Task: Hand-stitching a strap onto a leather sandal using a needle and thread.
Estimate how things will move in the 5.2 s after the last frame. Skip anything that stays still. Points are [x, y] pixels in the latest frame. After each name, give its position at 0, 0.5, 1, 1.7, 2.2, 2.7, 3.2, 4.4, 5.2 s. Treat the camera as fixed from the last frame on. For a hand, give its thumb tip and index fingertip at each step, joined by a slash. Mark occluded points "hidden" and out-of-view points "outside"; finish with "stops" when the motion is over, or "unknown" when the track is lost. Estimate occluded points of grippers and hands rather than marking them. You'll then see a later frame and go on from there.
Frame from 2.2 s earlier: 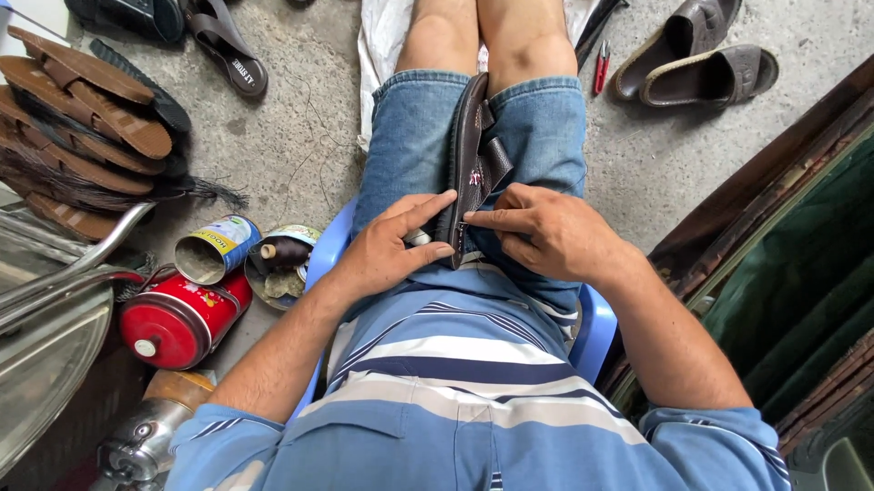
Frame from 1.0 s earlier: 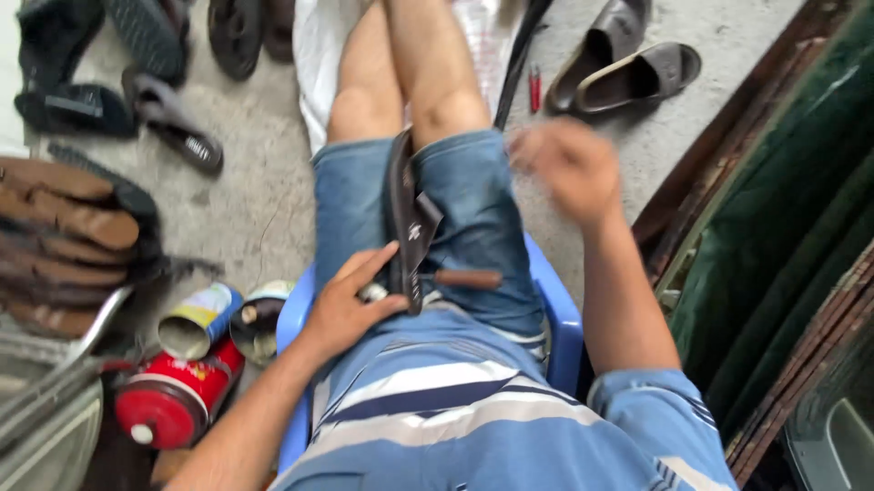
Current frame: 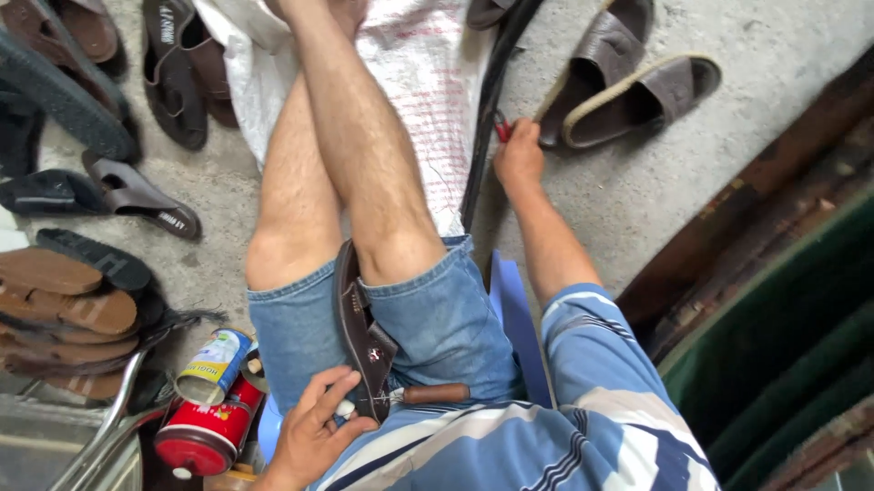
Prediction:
dark brown leather sandal with pink logo: [363, 334] [355, 337] [368, 329] [368, 329] [368, 329] [370, 342] [358, 359] [345, 394] [336, 427]
wooden-handled stitching awl: [430, 394] [430, 394] [430, 394] [430, 394] [430, 394] hidden hidden [398, 388] hidden
red thread snips: [501, 128] [528, 198] [609, 472] [651, 427] [661, 418] [672, 409] stops
left hand: [369, 426]/[356, 376] [364, 429]/[343, 373] [329, 470]/[335, 449] outside [318, 466]/[319, 458] [330, 448]/[310, 439] [333, 473]/[344, 453] [341, 471]/[342, 466] [320, 488]/[332, 470]
right hand: [503, 141]/[514, 131] [525, 232]/[540, 204] [599, 486]/[609, 471] [640, 442]/[654, 425] [634, 439]/[653, 435] [377, 447]/[362, 436] [379, 447]/[355, 439] [374, 446]/[387, 449] [425, 421]/[404, 416]

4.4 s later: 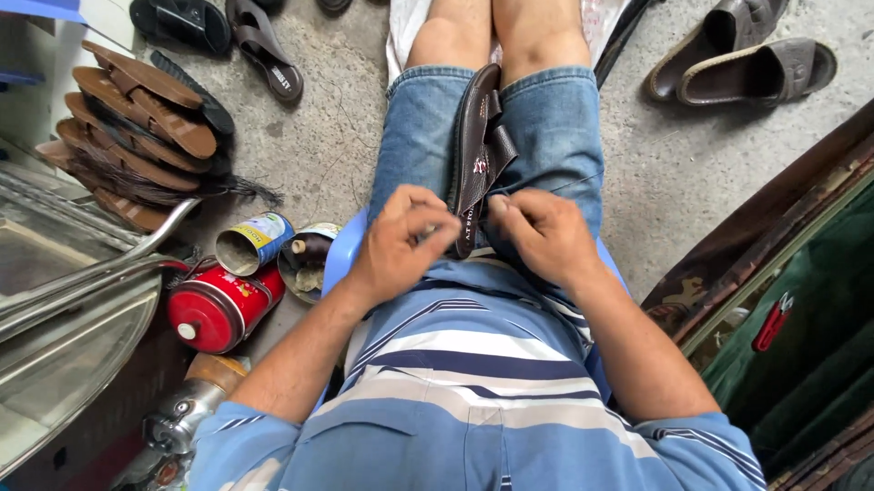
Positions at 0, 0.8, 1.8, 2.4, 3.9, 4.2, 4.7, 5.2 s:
wooden-handled stitching awl: [503, 207] hidden [505, 208] [501, 251] hidden hidden hidden hidden
left hand: [453, 226]/[456, 221] [425, 239]/[451, 213] [439, 225]/[446, 197] [341, 180]/[356, 176] [459, 235]/[457, 212] [461, 238]/[459, 212] [462, 262]/[470, 244] [431, 260]/[443, 255]
right hand: [487, 221]/[493, 237] [546, 212]/[534, 189] [476, 200]/[474, 194] [492, 254]/[481, 224] [502, 218]/[470, 200] [497, 218]/[471, 203] [507, 253]/[483, 239] [498, 246]/[479, 234]

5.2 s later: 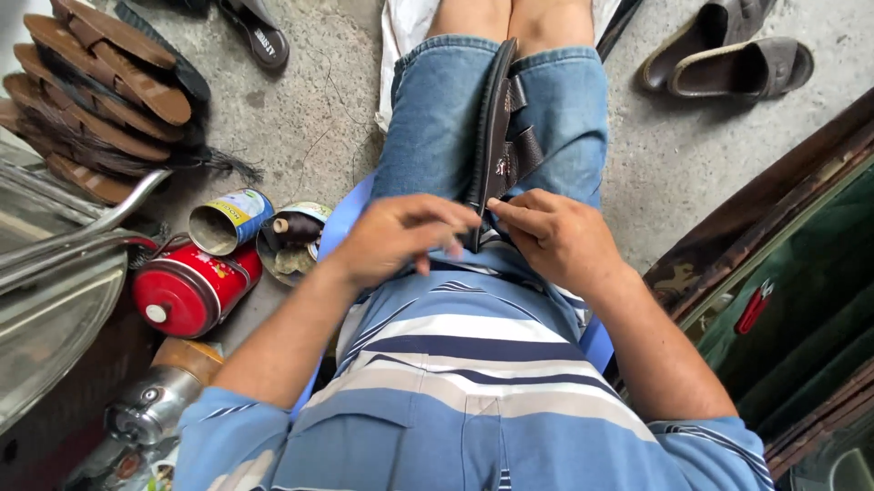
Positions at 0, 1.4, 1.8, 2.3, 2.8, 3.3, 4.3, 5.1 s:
wooden-handled stitching awl: hidden [550, 207] [570, 197] [513, 230] [519, 218] [525, 204] hidden hidden
left hand: [448, 233]/[459, 229] [498, 214]/[505, 202] [498, 208]/[503, 198] [481, 239]/[487, 230] [448, 224]/[458, 194] [449, 228]/[463, 197] [475, 231]/[473, 197] [480, 231]/[485, 206]
right hand: [511, 223]/[492, 209] [518, 211]/[516, 193] [540, 210]/[540, 184] [501, 230]/[503, 222] [609, 206]/[598, 166] [497, 199]/[498, 187] [530, 209]/[496, 195] [521, 207]/[497, 197]

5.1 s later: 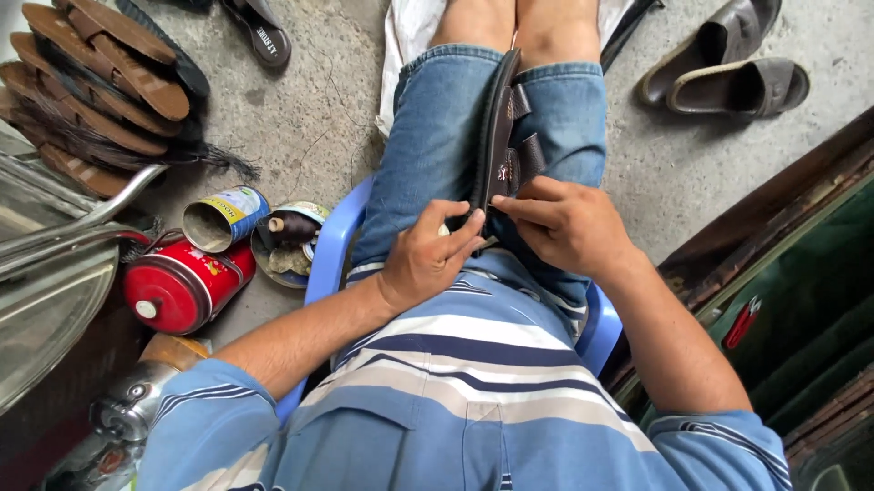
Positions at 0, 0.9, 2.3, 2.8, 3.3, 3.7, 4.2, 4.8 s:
wooden-handled stitching awl: hidden hidden hidden [515, 212] [535, 203] [534, 206] hidden hidden
left hand: [478, 239]/[484, 214] [465, 215]/[474, 187] [479, 238]/[486, 232] [442, 226]/[449, 219] [473, 230]/[477, 190] [354, 153]/[375, 141] [479, 231]/[479, 203] [484, 232]/[490, 205]
right hand: [520, 216]/[497, 205] [511, 222]/[498, 206] [553, 215]/[554, 216] [516, 215]/[513, 199] [507, 197]/[506, 190] [534, 224]/[516, 187] [536, 210]/[500, 194] [523, 208]/[501, 197]

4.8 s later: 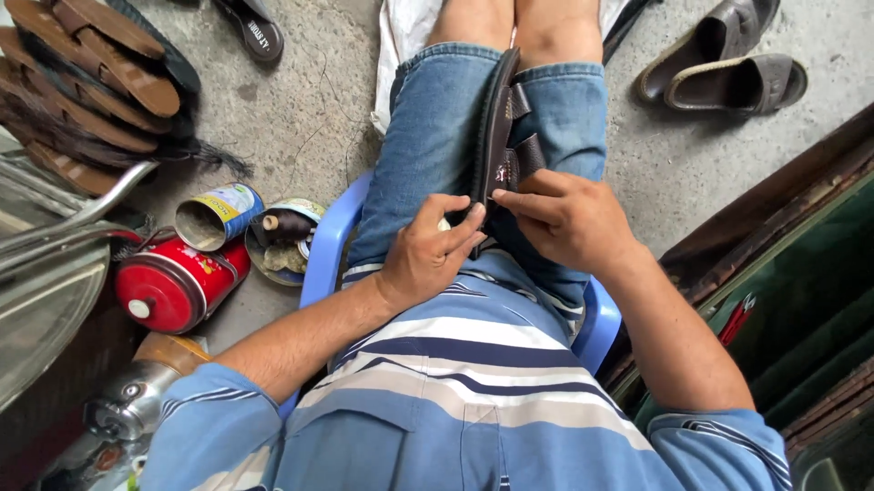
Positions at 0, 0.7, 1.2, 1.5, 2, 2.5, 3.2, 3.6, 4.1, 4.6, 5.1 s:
wooden-handled stitching awl: hidden hidden hidden hidden hidden [547, 207] [523, 210] [511, 211] [542, 197] [524, 204] hidden
left hand: [479, 233]/[486, 205] [469, 216]/[481, 209] [457, 218]/[507, 173] [467, 207]/[491, 154] [472, 216]/[501, 191] [497, 205]/[508, 195] [474, 233]/[481, 226] [434, 221]/[442, 207] [463, 227]/[471, 185] [363, 143]/[358, 134] [477, 224]/[476, 195]
right hand: [519, 208]/[497, 197] [508, 213]/[500, 203] [515, 215]/[496, 193] [509, 216]/[493, 196] [594, 226]/[558, 190] [513, 205]/[505, 180] [629, 180]/[624, 193] [523, 213]/[510, 190] [504, 191]/[501, 180] [538, 215]/[512, 186] [532, 199]/[497, 182]

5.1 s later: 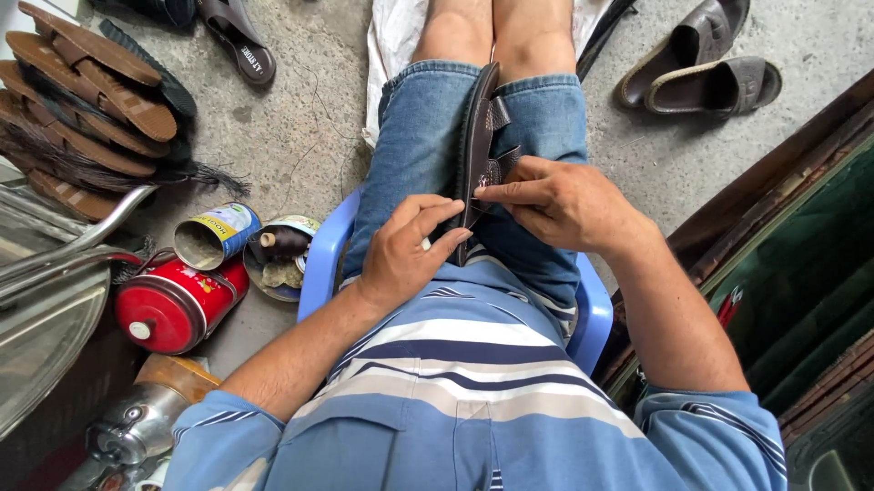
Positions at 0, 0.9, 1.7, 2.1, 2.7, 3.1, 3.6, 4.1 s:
left hand: [464, 233]/[462, 204] [467, 233]/[471, 202] [459, 212]/[471, 179] [463, 214]/[485, 186] [471, 207]/[478, 192] [489, 210]/[492, 201] [466, 231]/[467, 222] [432, 232]/[439, 206]
right hand: [515, 206]/[481, 192] [494, 203]/[491, 200] [503, 214]/[487, 198] [580, 213]/[540, 179] [509, 229]/[511, 153] [527, 207]/[520, 153] [493, 208]/[500, 209] [708, 168]/[708, 151]

